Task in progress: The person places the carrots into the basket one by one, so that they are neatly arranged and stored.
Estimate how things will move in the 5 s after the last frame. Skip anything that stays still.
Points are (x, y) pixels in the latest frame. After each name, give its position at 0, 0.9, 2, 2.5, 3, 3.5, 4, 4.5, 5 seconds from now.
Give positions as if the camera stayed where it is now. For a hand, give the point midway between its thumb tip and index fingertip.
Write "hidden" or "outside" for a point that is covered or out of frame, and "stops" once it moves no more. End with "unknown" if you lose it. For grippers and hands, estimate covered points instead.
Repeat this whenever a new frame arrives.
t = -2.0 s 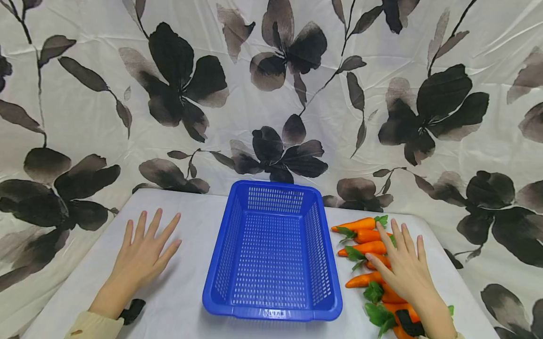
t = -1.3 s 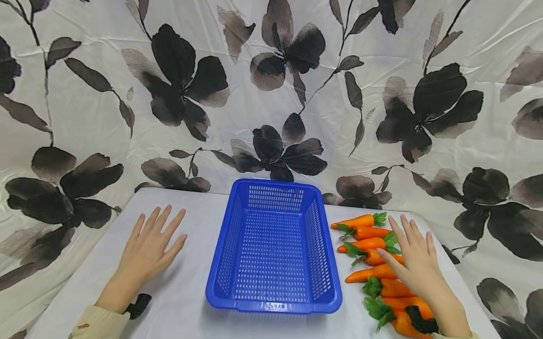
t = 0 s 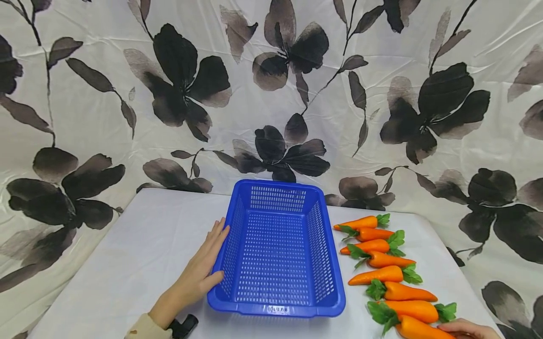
orange toy carrot with green leaves: (418, 330) (423, 320) (404, 241) (379, 201) (339, 161) (299, 161) (277, 182) (273, 199) (271, 208)
right hand: (434, 332) (435, 322) (417, 249) (393, 209) (354, 171) (311, 167) (288, 186) (285, 200) (284, 207)

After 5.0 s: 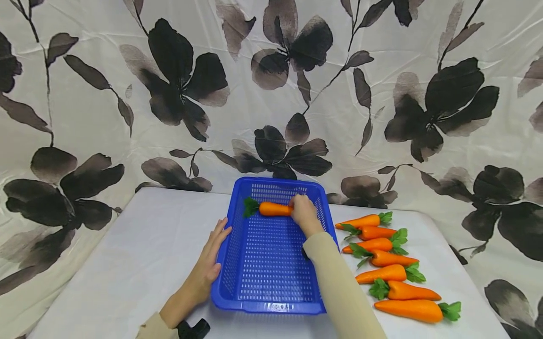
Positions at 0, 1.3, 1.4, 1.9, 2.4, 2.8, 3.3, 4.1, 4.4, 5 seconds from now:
orange toy carrot with green leaves: (416, 310) (416, 310) (416, 310) (416, 310) (416, 310) (416, 310) (416, 310) (416, 310) (412, 322) (413, 328)
right hand: (285, 208) (287, 207) (288, 207) (286, 197) (313, 177) (344, 175) (398, 211) (413, 287) (414, 303) (413, 311)

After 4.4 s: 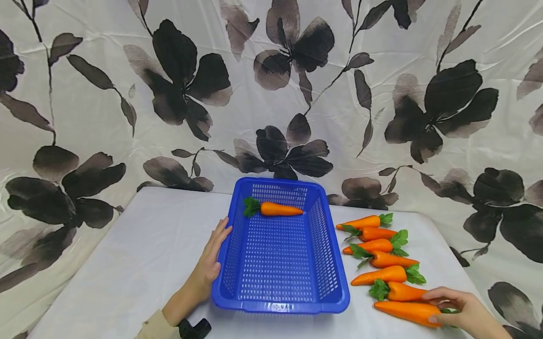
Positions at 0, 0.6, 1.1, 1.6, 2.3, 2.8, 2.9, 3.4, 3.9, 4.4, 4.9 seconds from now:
orange toy carrot with green leaves: (414, 313) (415, 317) (416, 320) (418, 309) (408, 275) (384, 237) (379, 230) (345, 200) (307, 187) (285, 203) (281, 217)
right hand: (415, 303) (414, 312) (417, 312) (416, 301) (408, 268) (384, 232) (379, 226) (346, 197) (310, 185) (289, 200) (283, 213)

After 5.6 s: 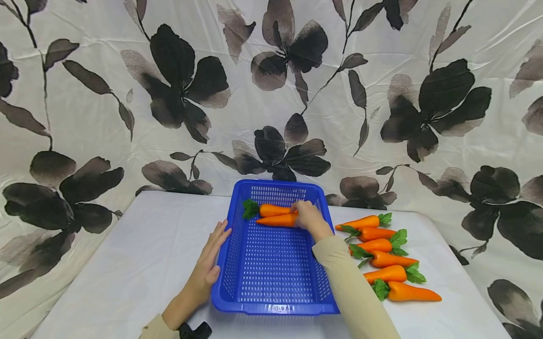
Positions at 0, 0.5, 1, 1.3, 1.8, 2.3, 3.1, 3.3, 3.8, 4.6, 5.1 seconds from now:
right hand: (285, 217) (284, 216) (290, 195) (302, 184) (333, 181) (376, 197) (408, 260) (411, 272) (410, 288) stops

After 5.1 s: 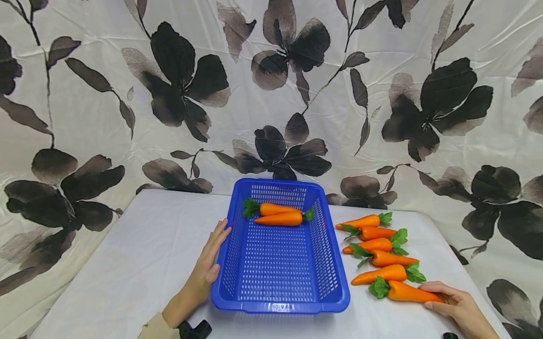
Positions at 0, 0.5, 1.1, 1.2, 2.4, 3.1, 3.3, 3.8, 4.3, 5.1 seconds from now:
orange toy carrot with green leaves: (408, 293) (409, 293) (410, 277) (409, 272) (347, 204) (298, 197) (286, 205) (278, 217) (274, 226) (272, 229)
right hand: (409, 291) (410, 291) (414, 275) (414, 270) (355, 206) (307, 198) (295, 202) (284, 212) (280, 223) (280, 228)

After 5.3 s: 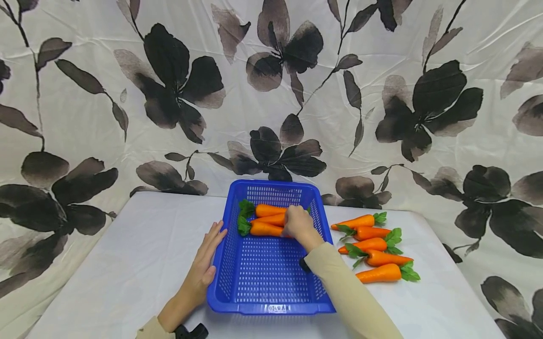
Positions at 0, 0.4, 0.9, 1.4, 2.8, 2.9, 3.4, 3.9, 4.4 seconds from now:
right hand: (275, 229) (275, 220) (293, 203) (334, 207) (387, 264) (385, 265) (381, 267) (381, 269) (384, 264)

